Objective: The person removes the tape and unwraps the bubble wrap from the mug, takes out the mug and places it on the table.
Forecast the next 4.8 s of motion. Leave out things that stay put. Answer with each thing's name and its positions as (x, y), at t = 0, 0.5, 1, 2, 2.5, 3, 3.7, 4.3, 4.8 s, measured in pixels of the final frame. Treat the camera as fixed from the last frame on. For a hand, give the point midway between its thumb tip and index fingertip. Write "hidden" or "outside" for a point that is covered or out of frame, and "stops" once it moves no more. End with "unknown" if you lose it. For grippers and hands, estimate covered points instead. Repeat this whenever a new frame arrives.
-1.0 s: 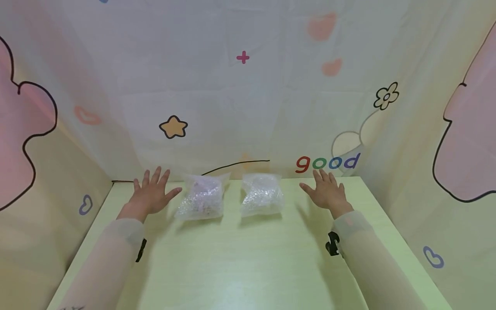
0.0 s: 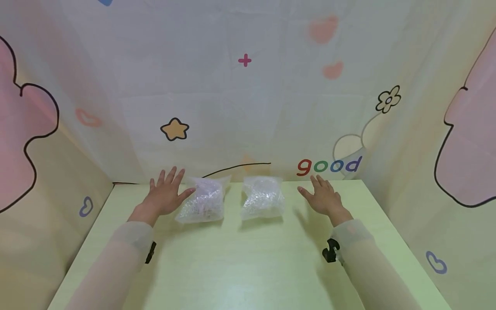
left hand: (196, 178) (218, 177) unknown

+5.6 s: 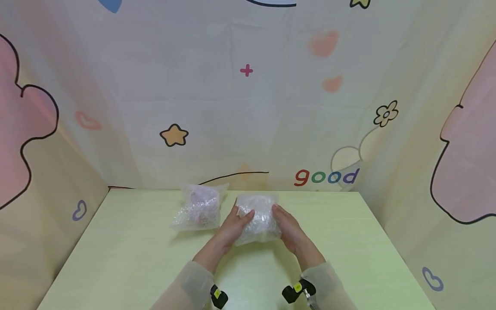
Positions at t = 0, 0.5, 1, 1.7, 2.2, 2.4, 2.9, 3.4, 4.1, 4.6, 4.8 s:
white mug in bubble wrap: (257, 219) (255, 224) (252, 232) (245, 242) (241, 247) (241, 247) (239, 247) stops
left hand: (249, 203) (246, 208) (244, 214) (238, 224) (233, 227) (234, 226) (230, 227) (225, 230) (221, 232) (220, 241) (220, 243)
right hand: (273, 201) (271, 207) (269, 214) (263, 223) (260, 227) (260, 227) (257, 225) (256, 223) (253, 221) (247, 220) (246, 219)

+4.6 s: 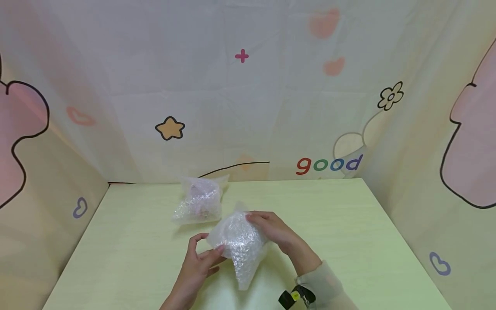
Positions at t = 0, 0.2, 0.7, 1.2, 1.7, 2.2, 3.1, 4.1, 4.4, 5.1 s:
left hand: (221, 234) (221, 237) (220, 244) (222, 250) (225, 252) (228, 253) (224, 259) (201, 243) (207, 236) (246, 238)
right hand: (249, 212) (247, 212) (242, 213) (239, 216) (240, 216) (241, 215) (239, 218) (257, 209) (263, 213) (265, 223)

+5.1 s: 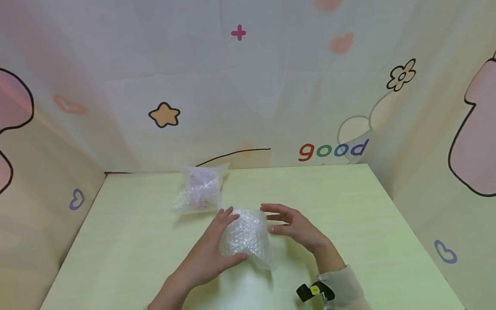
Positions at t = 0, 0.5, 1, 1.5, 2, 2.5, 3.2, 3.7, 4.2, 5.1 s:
left hand: (247, 230) (252, 230) (253, 225) (257, 224) (259, 226) (260, 224) stops
right hand: (266, 214) (259, 217) (257, 219) (258, 219) (258, 222) stops

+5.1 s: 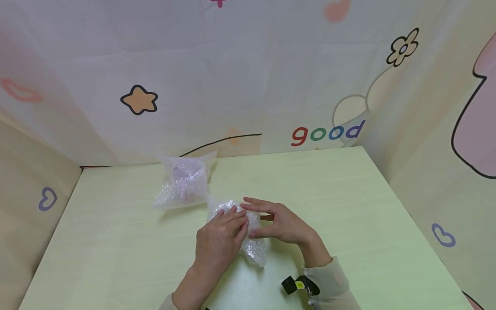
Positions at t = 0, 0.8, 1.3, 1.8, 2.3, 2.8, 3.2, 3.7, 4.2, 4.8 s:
left hand: (250, 214) (250, 216) (249, 217) (248, 219) (249, 221) (242, 213) (235, 210) (228, 208) (217, 206) (196, 208)

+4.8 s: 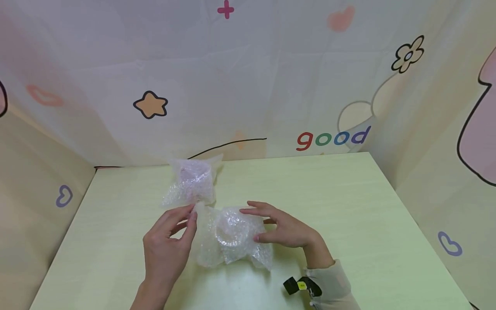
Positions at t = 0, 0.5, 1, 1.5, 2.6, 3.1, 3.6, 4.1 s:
left hand: (201, 208) (187, 209) (176, 214) (167, 220) (149, 237) (146, 240) (144, 245) (143, 249)

